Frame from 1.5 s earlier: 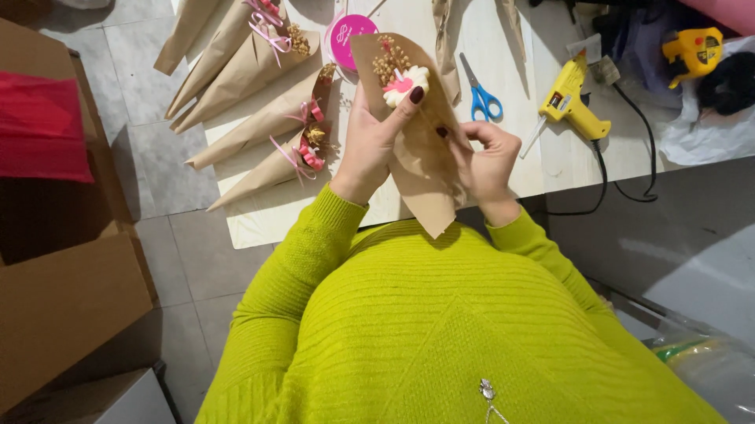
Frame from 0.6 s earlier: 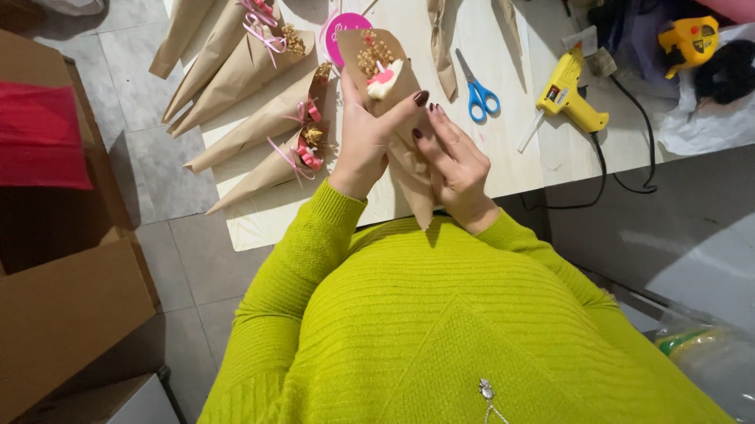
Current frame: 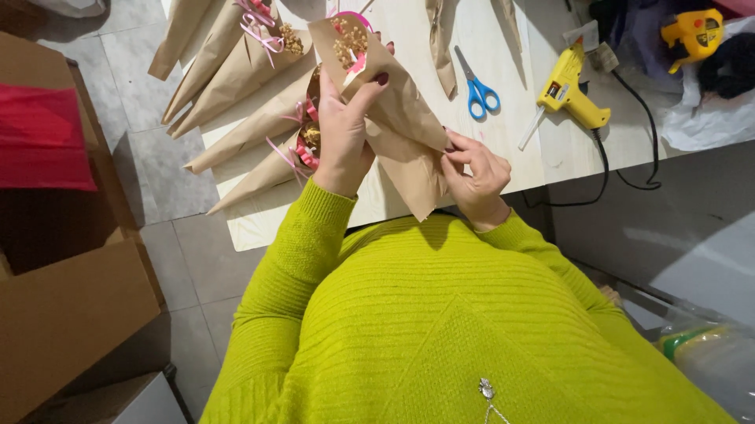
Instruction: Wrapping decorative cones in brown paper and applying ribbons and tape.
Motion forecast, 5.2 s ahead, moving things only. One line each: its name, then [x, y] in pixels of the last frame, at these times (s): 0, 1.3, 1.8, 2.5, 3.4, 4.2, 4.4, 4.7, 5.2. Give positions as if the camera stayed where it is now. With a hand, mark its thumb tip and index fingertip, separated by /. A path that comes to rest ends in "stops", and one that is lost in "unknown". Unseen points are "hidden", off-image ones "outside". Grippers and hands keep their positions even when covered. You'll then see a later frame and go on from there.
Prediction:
brown paper cone with flower candle and dried sprigs: [387, 115] [410, 107] [420, 129] [393, 114] [392, 112] [400, 106] [400, 109] [392, 123] [410, 108]
left hand: [379, 83]/[355, 47] [418, 104]/[405, 57] [418, 122]/[411, 65] [396, 107]/[394, 43] [391, 121]/[400, 64] [397, 94]/[393, 49] [412, 111]/[403, 57] [419, 157]/[417, 101] [453, 154]/[439, 103]
right hand: [441, 151]/[452, 155] [476, 168]/[467, 128] [593, 151]/[450, 126] [478, 176]/[469, 142] [470, 132]/[450, 118] [464, 131]/[447, 123] [456, 132]/[435, 125] [444, 144]/[416, 161] [475, 143]/[458, 131]

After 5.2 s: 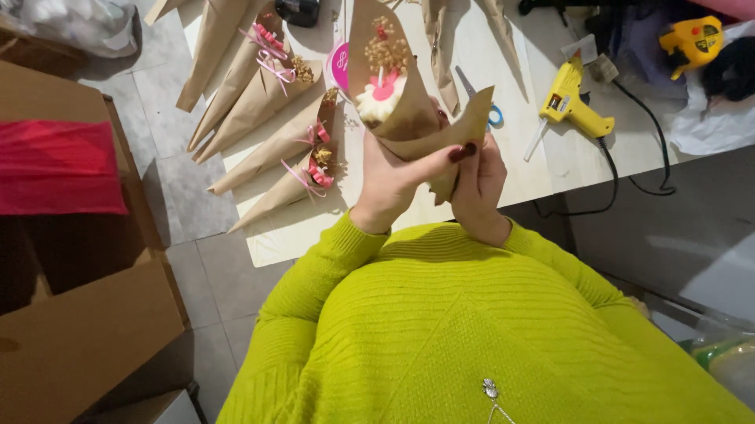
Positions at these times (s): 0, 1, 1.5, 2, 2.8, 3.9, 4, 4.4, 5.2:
brown paper cone with flower candle and dried sprigs: [407, 118] [388, 118] [413, 97] [384, 85] [384, 86] [375, 72] [373, 65] [366, 49] [371, 51]
blue-handled scissors: [486, 107] [486, 107] [486, 107] [486, 107] [486, 107] [475, 99] [474, 104] [504, 177] [478, 178]
left hand: [448, 157]/[433, 110] [432, 134]/[416, 97] [433, 111]/[415, 72] [418, 99]/[418, 57] [416, 117]/[411, 51] [382, 73]/[372, 39] [374, 58]/[365, 27] [351, 22]/[354, 16] [361, 28]/[358, 2]
right hand: [472, 148]/[456, 138] [432, 157]/[419, 174] [423, 161]/[418, 132] [417, 185]/[415, 165] [438, 156]/[438, 133] [480, 116]/[486, 104] [480, 118]/[486, 111] [505, 206]/[482, 200] [466, 205]/[472, 202]

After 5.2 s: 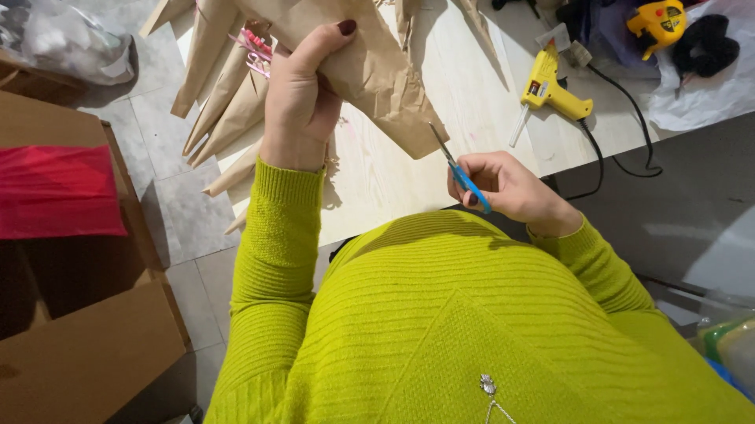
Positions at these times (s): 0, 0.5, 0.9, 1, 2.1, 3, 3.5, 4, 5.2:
brown paper cone with flower candle and dried sprigs: [352, 53] [361, 59] [362, 62] [367, 64] [370, 74] [377, 76] [387, 82] [390, 86] [365, 103]
blue-handled scissors: [459, 172] [458, 165] [458, 167] [458, 165] [453, 154] [451, 140] [454, 133] [454, 126] [442, 116]
left hand: [339, 31]/[334, 5] [356, 41]/[344, 9] [363, 48]/[349, 14] [370, 53]/[357, 22] [388, 72]/[376, 39] [403, 81]/[380, 38] [415, 87]/[399, 48] [424, 98]/[410, 59] [392, 113]/[378, 77]
right hand: [456, 201]/[463, 198] [455, 195]/[455, 190] [454, 196]/[459, 196] [456, 193]/[458, 191] [449, 181]/[444, 177] [449, 167]/[440, 163] [449, 159]/[439, 151] [452, 152]/[441, 143] [465, 145]/[435, 149]

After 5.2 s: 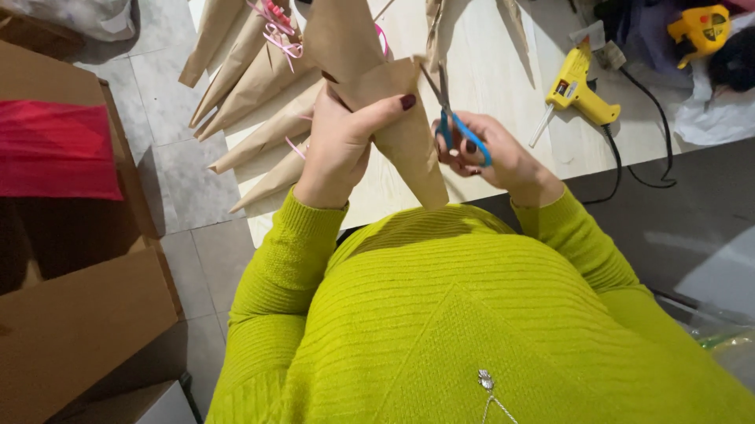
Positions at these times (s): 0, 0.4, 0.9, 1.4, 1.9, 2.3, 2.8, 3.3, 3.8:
brown paper cone with flower candle and dried sprigs: [372, 92] [349, 89] [328, 99] [268, 145] [364, 105] [393, 112] [376, 96] [383, 78] [406, 89]
blue-handled scissors: [451, 115] [485, 93] [479, 97] stops
thin strip of brown paper: [427, 71] [422, 95] [416, 122] outside hidden hidden hidden hidden hidden
left hand: [399, 105]/[387, 66] [377, 103]/[368, 66] [353, 141]/[355, 86] [318, 179]/[292, 120] [402, 151]/[398, 108] [419, 157]/[418, 106] [405, 131]/[401, 64] [425, 84]/[391, 57] [451, 146]/[457, 88]
right hand: [471, 145]/[440, 146] [490, 106]/[501, 105] [427, 158]/[418, 156] [411, 47]/outside [416, 145]/[420, 142] [439, 131]/[439, 131] [423, 116]/[423, 111] [409, 145]/[411, 124] [417, 175]/[422, 188]

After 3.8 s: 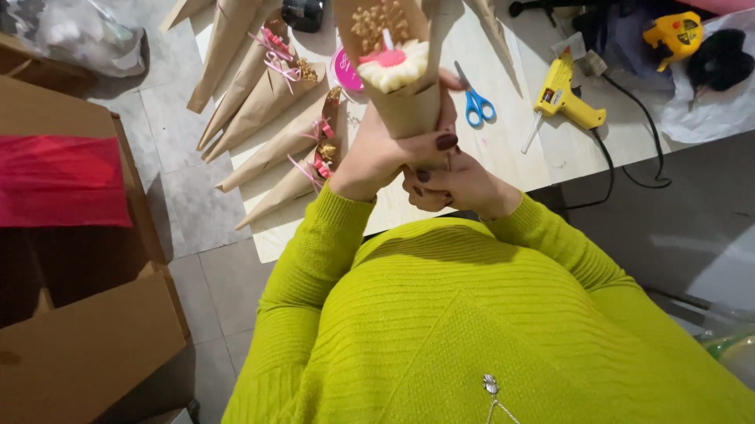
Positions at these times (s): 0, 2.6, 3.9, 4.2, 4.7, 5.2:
brown paper cone with flower candle and dried sprigs: [403, 94] [286, 157] [364, 156] [396, 145] [404, 155] [406, 161]
black tape dispenser: [302, 13] [379, 63] [376, 110] [362, 98] [364, 100] [365, 109]
left hand: [450, 146]/[453, 90] [328, 172]/[315, 144] [391, 176]/[394, 146] [415, 170]/[410, 138] [420, 177]/[410, 143] [417, 186]/[411, 153]
right hand: [418, 178]/[424, 190] [370, 84]/[389, 6] [426, 149]/[429, 151] [427, 151]/[430, 149] [420, 157]/[419, 154] [415, 162]/[412, 152]

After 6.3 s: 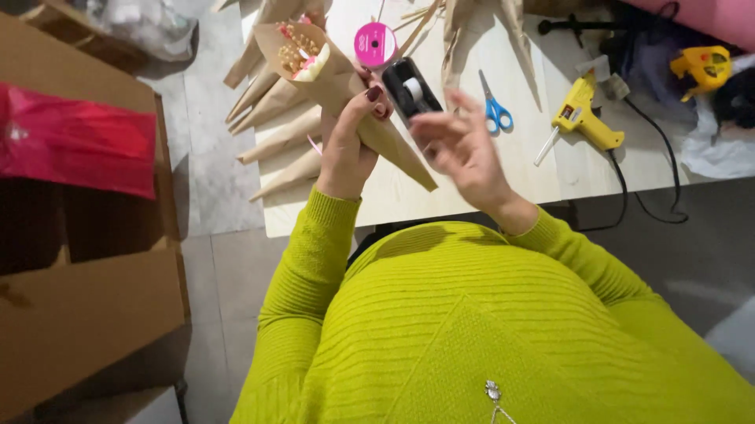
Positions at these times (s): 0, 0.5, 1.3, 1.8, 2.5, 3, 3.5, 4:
brown paper cone with flower candle and dried sprigs: [344, 97] [356, 52] [376, 62] [377, 59] [338, 46] [325, 44] [322, 32] [327, 18]
piece of clear tape: [453, 93] [447, 63] [437, 65] [432, 69] [469, 43] [441, 95] [486, 46] [477, 9]
left hand: [372, 96]/[366, 73] [391, 60]/[372, 15] [413, 74]/[405, 53] [421, 67]/[401, 55] [368, 29]/[350, 16] [354, 20]/[340, 16] [359, 5]/[352, 10] outside
right hand: [431, 153]/[451, 87] [412, 132]/[456, 72] [391, 132]/[436, 58] [397, 131]/[432, 72] [394, 130]/[467, 45] [407, 108]/[436, 88] [426, 104]/[485, 52] [433, 112]/[436, 107]

